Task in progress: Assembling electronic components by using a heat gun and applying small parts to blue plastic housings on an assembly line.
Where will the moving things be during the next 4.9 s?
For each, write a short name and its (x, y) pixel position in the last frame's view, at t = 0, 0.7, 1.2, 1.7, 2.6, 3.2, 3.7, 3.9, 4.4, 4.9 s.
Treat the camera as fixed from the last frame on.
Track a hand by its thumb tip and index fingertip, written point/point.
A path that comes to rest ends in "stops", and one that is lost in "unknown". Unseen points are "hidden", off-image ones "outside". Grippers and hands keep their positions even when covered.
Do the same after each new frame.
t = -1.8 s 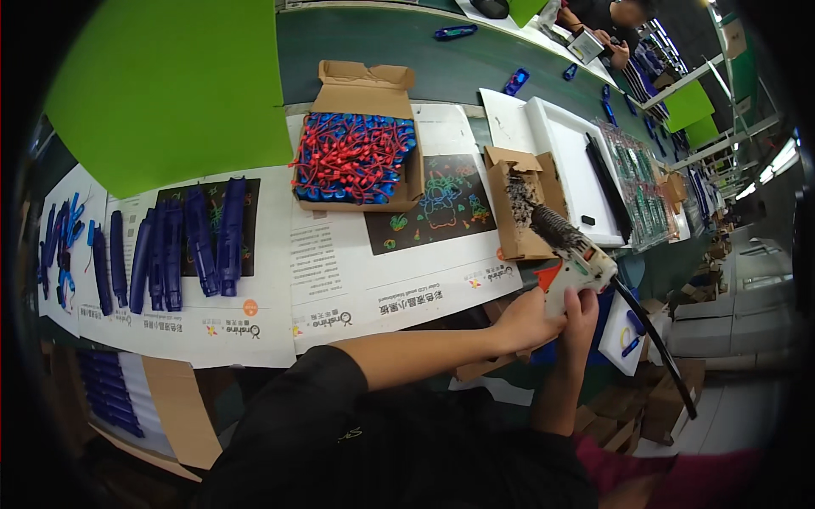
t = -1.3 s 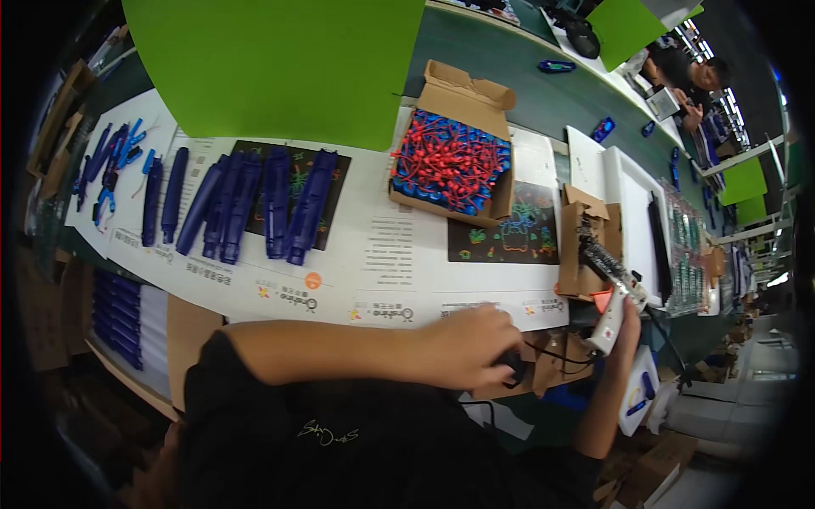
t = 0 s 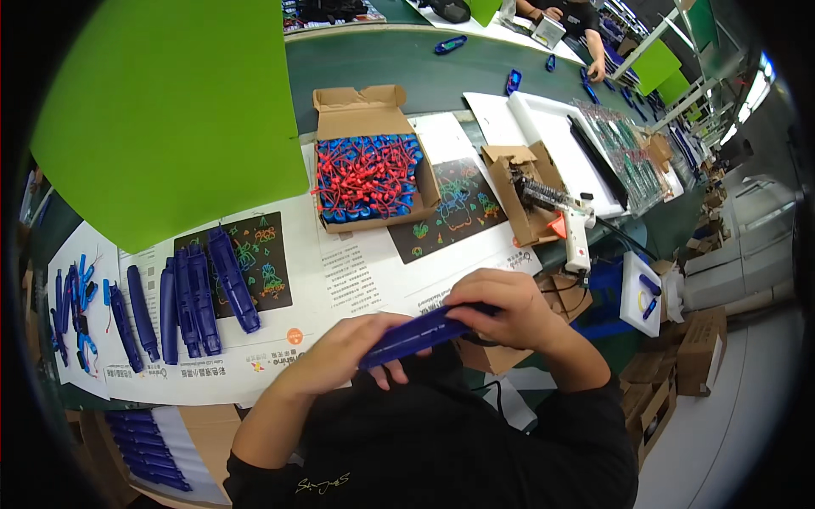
white hot glue gun: (570, 211) (584, 186) (634, 211) (559, 266) (505, 292) (509, 263) (514, 254) (511, 245) (509, 238) (549, 235)
blue plastic housing: (420, 335) (379, 278) (393, 268) (394, 271) (391, 269) (391, 271) (390, 272) (391, 272) (389, 272) (374, 270)
left hand: (377, 312)/(409, 316) (348, 293)/(368, 283) (355, 288)/(383, 280) (364, 292)/(386, 278) (363, 291)/(383, 277) (366, 290)/(385, 278) (367, 291)/(384, 278) (368, 292)/(384, 277) (369, 292)/(384, 277) (343, 296)/(363, 276)
right hand: (461, 312)/(461, 291) (583, 235)/(585, 231) (607, 231)/(609, 219) (541, 312)/(531, 289) (490, 333)/(485, 312) (497, 307)/(490, 290) (501, 297)/(497, 281) (498, 287)/(496, 273) (502, 285)/(497, 268) (545, 275)/(537, 243)

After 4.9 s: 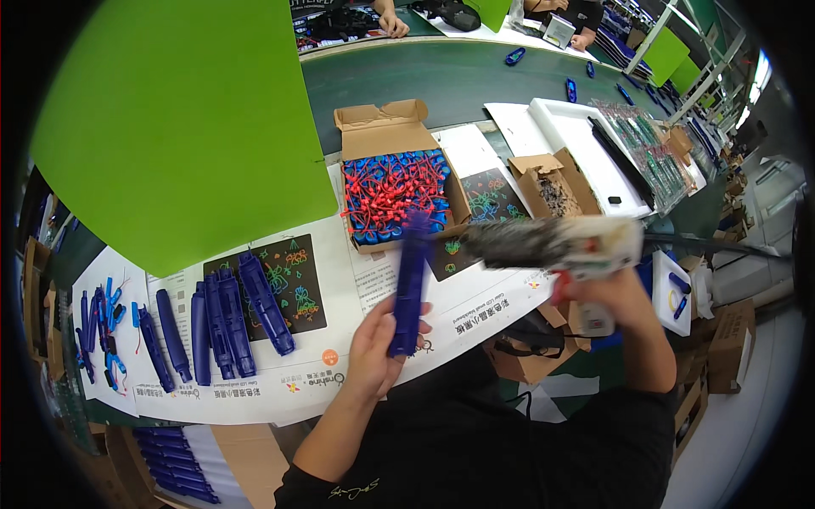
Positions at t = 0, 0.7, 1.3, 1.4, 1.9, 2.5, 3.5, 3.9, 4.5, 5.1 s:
white hot glue gun: (583, 244) (607, 210) stops
blue plastic housing: (410, 285) (382, 278) (358, 277) (364, 278) (360, 275) (391, 260) (404, 266) (404, 269) (393, 286) (397, 282)
small blue battery with wires: hidden hidden hidden (454, 170) (453, 194) (427, 285) (395, 267) (394, 268) (389, 277) (397, 293)
left hand: (381, 313)/(400, 292) (363, 311)/(381, 289) (343, 317)/(358, 291) (342, 315)/(357, 290) (367, 298)/(376, 283) (422, 289)/(417, 280) (385, 282)/(412, 274) (382, 284)/(412, 277) (389, 295)/(413, 297) (428, 309)/(421, 280)
right hand: (580, 284)/(572, 252) (608, 211)/(620, 234) (456, 180)/(452, 164) (456, 182)/(455, 168) (492, 200)/(485, 185) (435, 273)/(424, 248) (411, 254)/(413, 241) (406, 259)/(406, 245) (393, 281)/(388, 266) (410, 288)/(402, 277)

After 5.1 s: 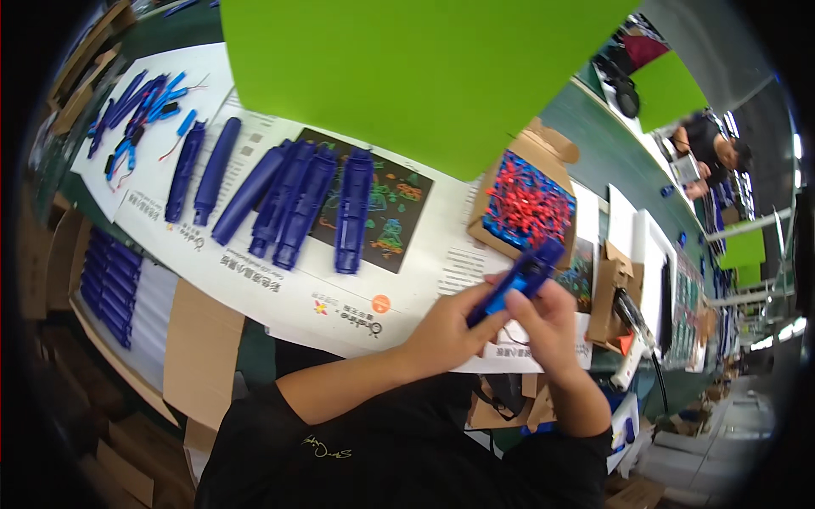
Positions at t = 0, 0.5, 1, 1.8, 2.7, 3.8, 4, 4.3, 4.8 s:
white hot glue gun: (639, 333) (639, 333) (639, 333) (653, 315) (672, 367) (723, 367) (638, 333) (606, 308) (592, 312)
blue plastic housing: (514, 284) (585, 143) (649, 195) stops
blue plastic housing: (353, 211) (347, 198) (434, 219) (463, 251) (464, 250) (460, 255) (458, 257) stops
small blue battery with wires: (508, 293) (590, 141) (651, 193) stops
left hand: (510, 320)/(509, 291) (357, 239)/(323, 221) (431, 226)/(447, 242) (441, 238)/(468, 270) (452, 237)/(479, 264) (446, 243)/(474, 265) (445, 243)/(472, 264) (450, 244)/(474, 265) (449, 245)/(468, 272)
right hand: (512, 295)/(507, 280) (589, 131)/(590, 139) (688, 252)/(682, 276) (632, 354)/(636, 336) (659, 369)/(657, 354) (698, 396)/(708, 358) (609, 381)/(610, 337) (567, 356)/(563, 325) (551, 361)/(550, 340)

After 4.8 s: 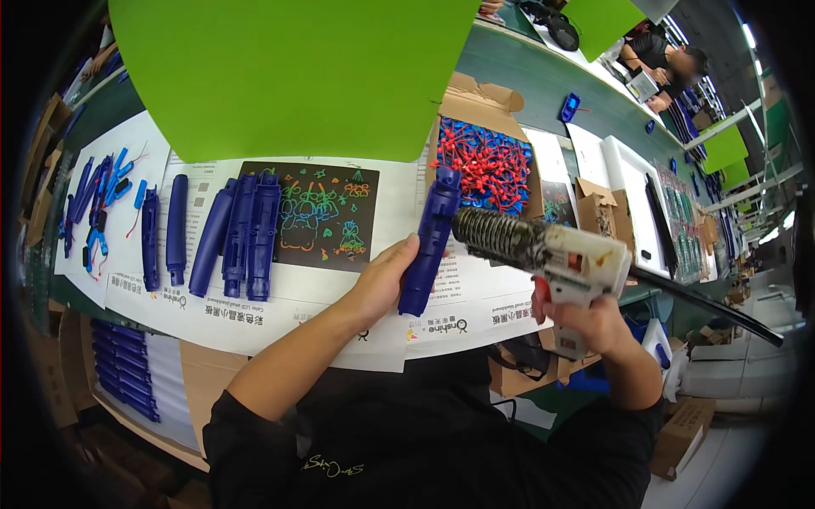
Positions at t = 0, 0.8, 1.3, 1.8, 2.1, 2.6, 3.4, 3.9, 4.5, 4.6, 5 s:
white hot glue gun: (573, 257) (580, 243) (573, 242) (562, 241) (572, 239) (651, 265) (637, 254) stops
blue plastic housing: (429, 242) (429, 242) (427, 242) (422, 241) (425, 242) (407, 220) (397, 219) (410, 215) (428, 217) stops
small blue battery with wires: hidden hidden hidden hidden hidden hidden hidden (449, 249) (457, 269) (465, 253) (433, 218)
left hand: (410, 230)/(439, 250) (412, 234)/(439, 248) (408, 230)/(438, 246) (409, 235)/(430, 249) (413, 230)/(433, 246) (383, 213)/(424, 227) (379, 211)/(415, 225) (430, 232)/(430, 224) (451, 264)/(439, 234) (452, 261)/(438, 235) (454, 270)/(438, 236)
right hand: (545, 318)/(539, 297) (557, 302)/(548, 277) (552, 299)/(545, 273) (559, 293)/(545, 263) (568, 294)/(557, 253) (651, 268)/(642, 268) (530, 198)/(533, 192) (467, 273)/(472, 257) (468, 254)/(464, 244) (475, 237)/(471, 225) (451, 206)/(448, 194)

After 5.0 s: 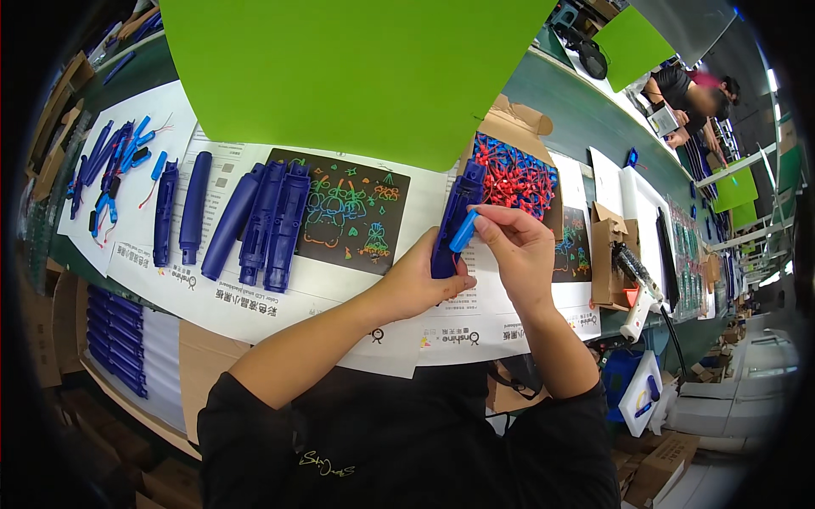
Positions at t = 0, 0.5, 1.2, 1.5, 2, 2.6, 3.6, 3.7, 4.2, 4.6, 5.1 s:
white hot glue gun: (644, 289) (644, 289) (644, 289) (644, 289) (644, 289) (644, 289) (664, 270) (654, 270) (717, 321) (636, 317) (590, 303)
blue plastic housing: (456, 225) (452, 225) (438, 239) (460, 256) (591, 91) (582, 131) stops
blue plastic housing: (287, 227) (287, 227) (287, 227) (287, 227) (287, 227) (287, 227) (431, 260) (445, 274) (462, 274) stops
small blue battery with wires: (463, 232) (453, 226) (442, 225) (464, 244) (593, 86) (583, 127) stops
left hand: (474, 284)/(462, 248) (473, 276)/(465, 243) (443, 231)/(453, 251) (459, 262)/(460, 275) (456, 280)/(459, 267) (407, 238)/(396, 215) (464, 278)/(454, 241) (470, 278)/(466, 256) (454, 245)/(470, 250) stops
right hand: (480, 222)/(478, 209) (465, 219)/(467, 204) (490, 221)/(484, 201) (461, 254)/(454, 244) (591, 97)/(592, 107) (627, 118)/(624, 121) (650, 298)/(652, 301) (638, 297)/(639, 288) (684, 347)/(698, 305) (609, 363)/(603, 320) (562, 348)/(554, 320)

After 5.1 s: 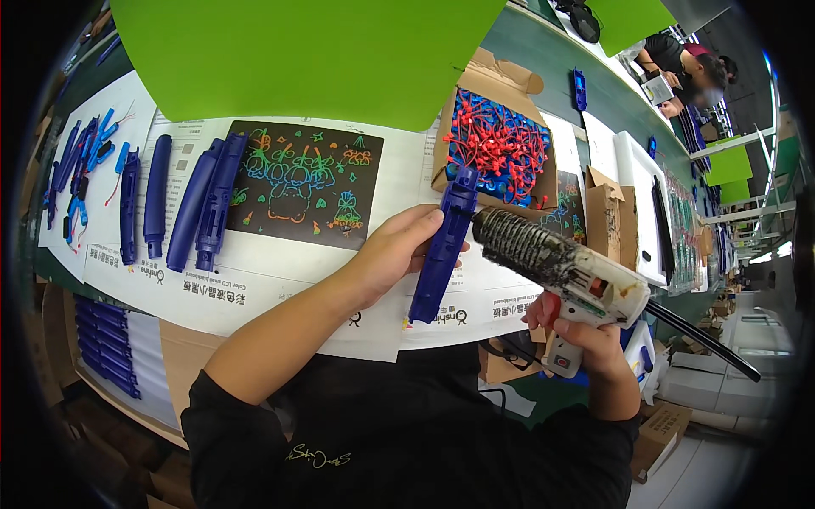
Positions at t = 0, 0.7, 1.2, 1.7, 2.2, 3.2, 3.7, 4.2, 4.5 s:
white hot glue gun: (591, 282) (581, 312) (588, 302) (598, 278) (602, 259) (639, 265) stops
blue plastic housing: (443, 246) (439, 243) (441, 243) (443, 249) (442, 247) (425, 211) (402, 201) (435, 235) (453, 247)
small blue battery with wires: hidden hidden hidden hidden hidden hidden (548, 199) (474, 231) (487, 257)
left hand: (435, 210)/(456, 222) (433, 207)/(452, 216) (435, 210)/(452, 217) (439, 215)/(453, 221) (439, 213)/(450, 214) (392, 175)/(431, 184) (393, 170)/(426, 173) (474, 241)/(468, 223) (483, 279)/(480, 240)
right hand: (559, 331)/(550, 299) (554, 348)/(546, 330) (557, 342)/(550, 322) (566, 319)/(558, 301) (577, 302)/(565, 268) (648, 263)/(639, 286) (563, 190)/(564, 186) (486, 308)/(484, 297) (507, 252)/(503, 224)

